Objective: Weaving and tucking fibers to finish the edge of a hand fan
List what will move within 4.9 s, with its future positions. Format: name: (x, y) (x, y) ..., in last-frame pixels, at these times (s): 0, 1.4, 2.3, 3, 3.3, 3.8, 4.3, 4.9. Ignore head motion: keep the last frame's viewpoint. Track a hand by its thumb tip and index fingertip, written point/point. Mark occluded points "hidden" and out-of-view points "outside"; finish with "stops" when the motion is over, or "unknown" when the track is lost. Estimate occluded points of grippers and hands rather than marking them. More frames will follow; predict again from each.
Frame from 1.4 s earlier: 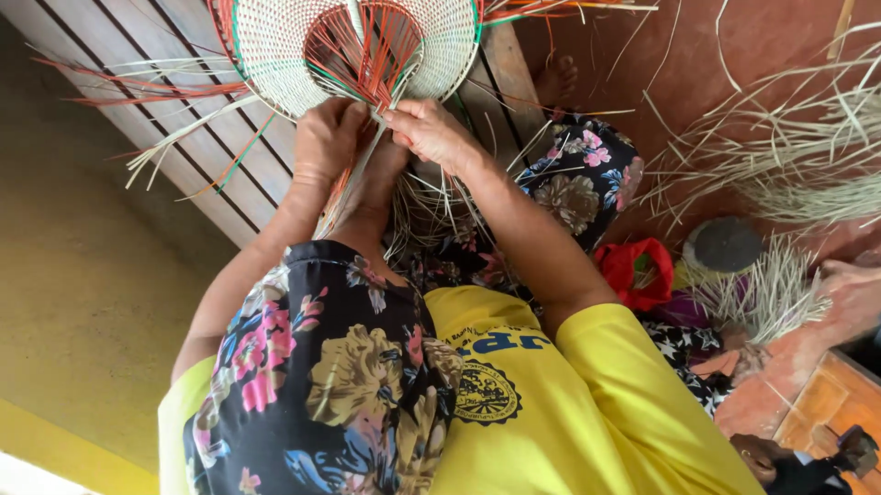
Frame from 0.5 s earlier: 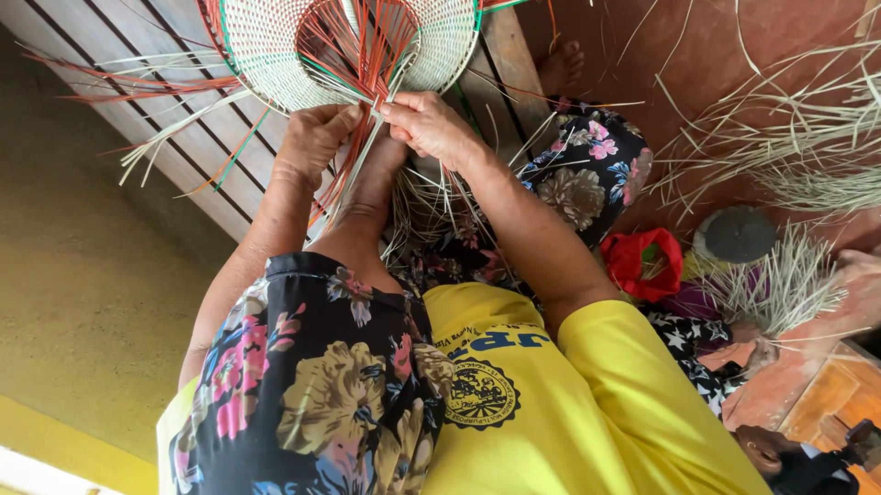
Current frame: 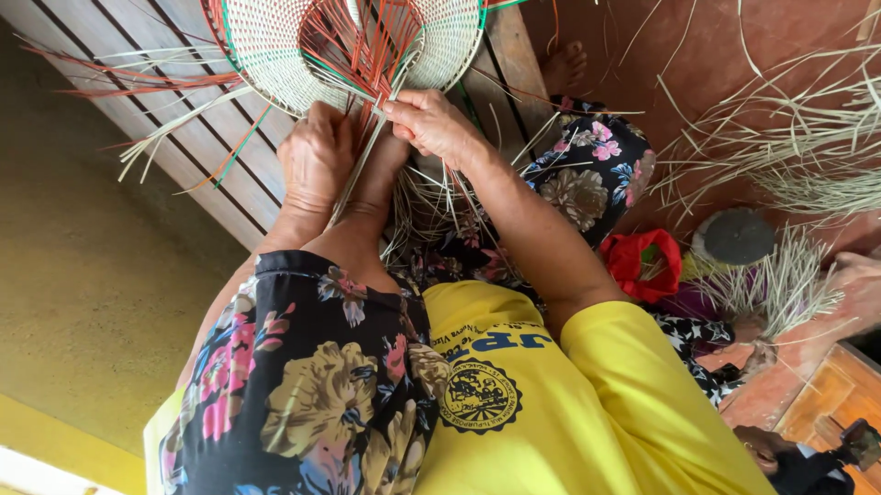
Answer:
woven hand fan with red and cream fibers: (357, 25) (356, 27) (357, 20) outside outside outside outside outside
left hand: (346, 117)/(335, 125) (363, 114)/(366, 124) (316, 111)/(332, 131) (323, 56)/(322, 85) (388, 99)/(354, 57) (400, 100)/(399, 84) (388, 69)/(393, 76) (382, 72)/(377, 88)
right hand: (383, 109)/(380, 117) (385, 110)/(377, 113) (381, 111)/(380, 117) (393, 59)/(395, 72) (392, 64)/(393, 84) (395, 58)/(392, 69) (402, 65)/(401, 71) (385, 80)/(388, 84)

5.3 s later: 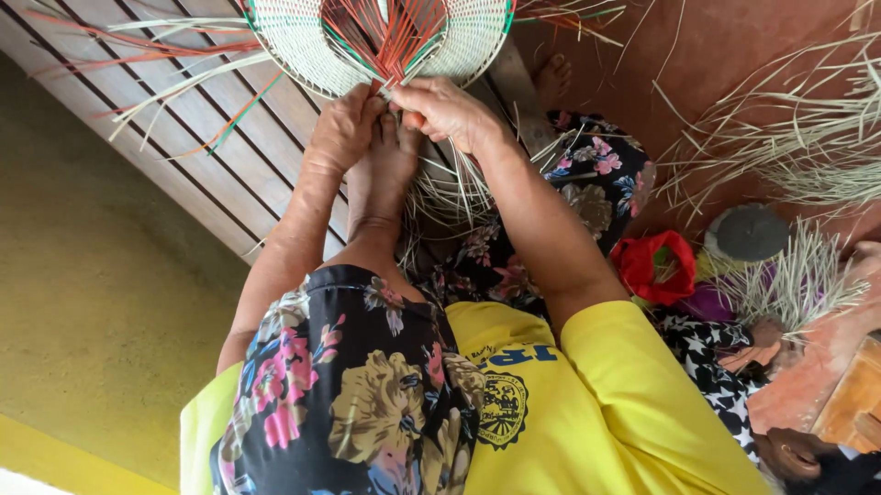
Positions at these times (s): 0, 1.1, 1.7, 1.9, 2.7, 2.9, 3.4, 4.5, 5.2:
woven hand fan with red and cream fibers: (381, 16) (386, 26) (388, 29) (387, 31) (386, 29) (384, 29) (383, 19) (391, 31) (396, 39)
left hand: (378, 101)/(369, 111) (372, 98)/(381, 92) (371, 85)/(379, 96) (372, 88)/(387, 95) (378, 131)/(388, 128) (395, 153)/(404, 155) (392, 152)/(398, 162) (377, 107)/(388, 102) (376, 100)/(384, 105)
right hand: (393, 101)/(389, 95) (385, 95)/(392, 104) (387, 99)/(391, 102) (387, 98)/(387, 99) (387, 104)/(385, 102) (390, 105)/(378, 99) (386, 111)/(381, 109) (386, 120)/(379, 98) (386, 121)/(378, 94)

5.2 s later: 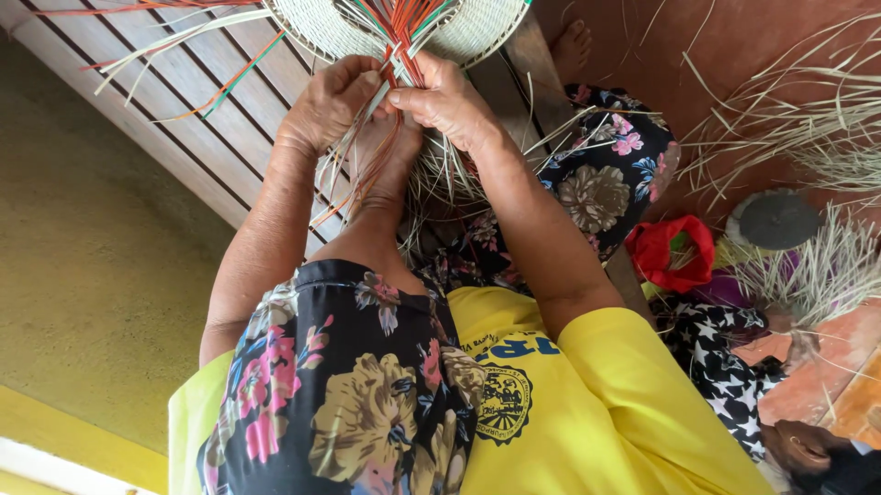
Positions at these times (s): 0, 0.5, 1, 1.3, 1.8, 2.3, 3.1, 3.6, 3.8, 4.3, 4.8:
woven hand fan with red and cream fibers: (399, 8) outside outside outside outside outside (390, 8) (390, 9) (382, 4) (382, 8) outside
left hand: (377, 76)/(387, 81) (384, 55)/(379, 83) (379, 70)/(385, 80) (387, 70)/(396, 84) (392, 59)/(374, 85) (403, 59)/(390, 81) (396, 73)/(397, 84) (392, 73)/(393, 86) (394, 74)/(393, 88) (392, 60)/(385, 86) (389, 55)/(382, 81)
right hand: (387, 100)/(379, 69) (400, 105)/(393, 94) (400, 100)/(394, 95) (400, 99)/(395, 99) (407, 95)/(408, 103) (522, 282)/(523, 277) (426, 90)/(416, 79) (400, 78)/(415, 93) (375, 51)/(379, 72) (404, 71)/(413, 78) (405, 65)/(390, 65)

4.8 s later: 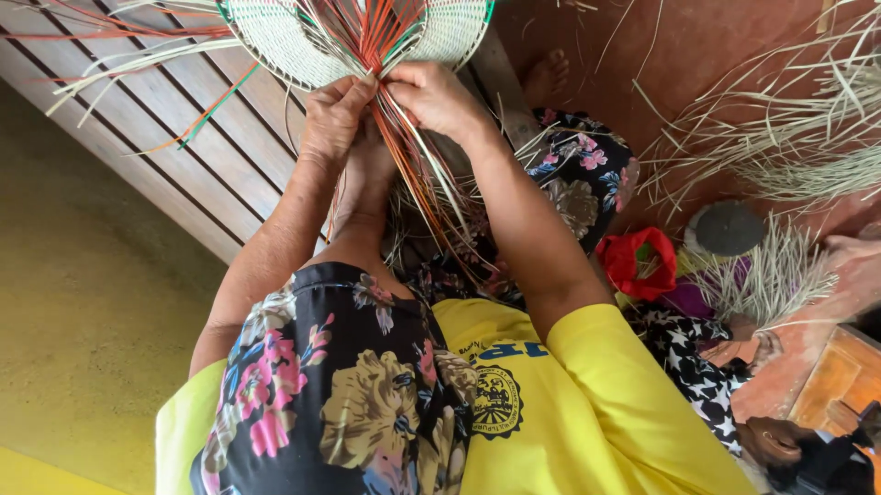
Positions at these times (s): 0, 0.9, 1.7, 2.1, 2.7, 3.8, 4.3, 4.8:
woven hand fan with red and cream fibers: (362, 14) (372, 31) (377, 40) (375, 34) (371, 32) (370, 22) (370, 24) (368, 30)
left hand: (372, 79)/(367, 103) (384, 71)/(380, 103) (387, 82)/(393, 89) (387, 95)/(390, 99) (388, 84)/(385, 93) (375, 107)/(375, 128) (373, 108)/(370, 132) (367, 116)/(356, 137)
right hand: (388, 89)/(374, 88) (364, 183)/(376, 170) (414, 80)/(421, 88) (384, 103)/(376, 93) (405, 85)/(410, 75) (379, 104)/(389, 117) (382, 89)/(383, 117) (374, 97)/(376, 111)

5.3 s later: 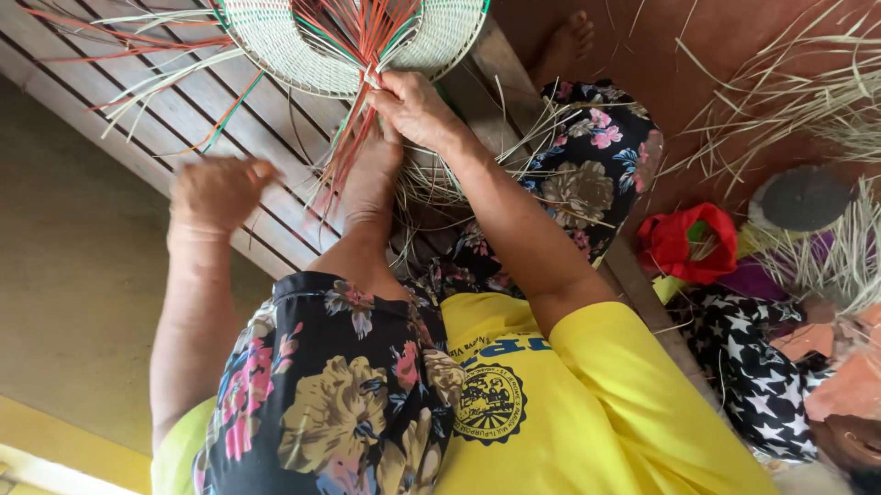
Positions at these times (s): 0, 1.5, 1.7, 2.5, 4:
woven hand fan with red and cream fibers: (355, 16) (355, 17) (359, 20) (359, 23) (367, 32)
left hand: (283, 171)/(274, 180) (383, 125)/(383, 144) (340, 136)/(332, 138) (363, 96)/(366, 87) (370, 103)/(368, 112)
right hand: (369, 97)/(379, 107) (364, 105)/(347, 88) (365, 109)/(352, 93) (365, 114)/(355, 93) (376, 115)/(372, 118)

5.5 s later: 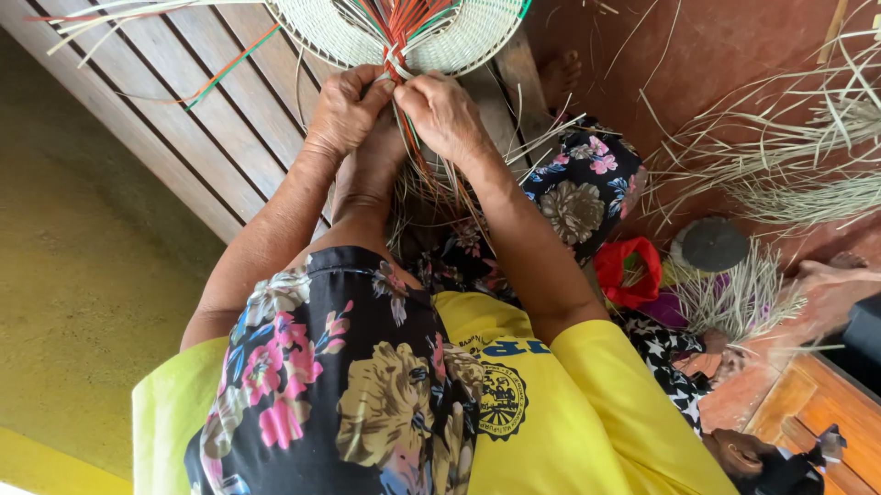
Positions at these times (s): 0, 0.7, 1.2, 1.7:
woven hand fan with red and cream fibers: (398, 11) (397, 1) outside outside
right hand: (400, 89)/(410, 105) (386, 67)/(390, 88) (403, 46)/(408, 51) (404, 127)/(412, 133)

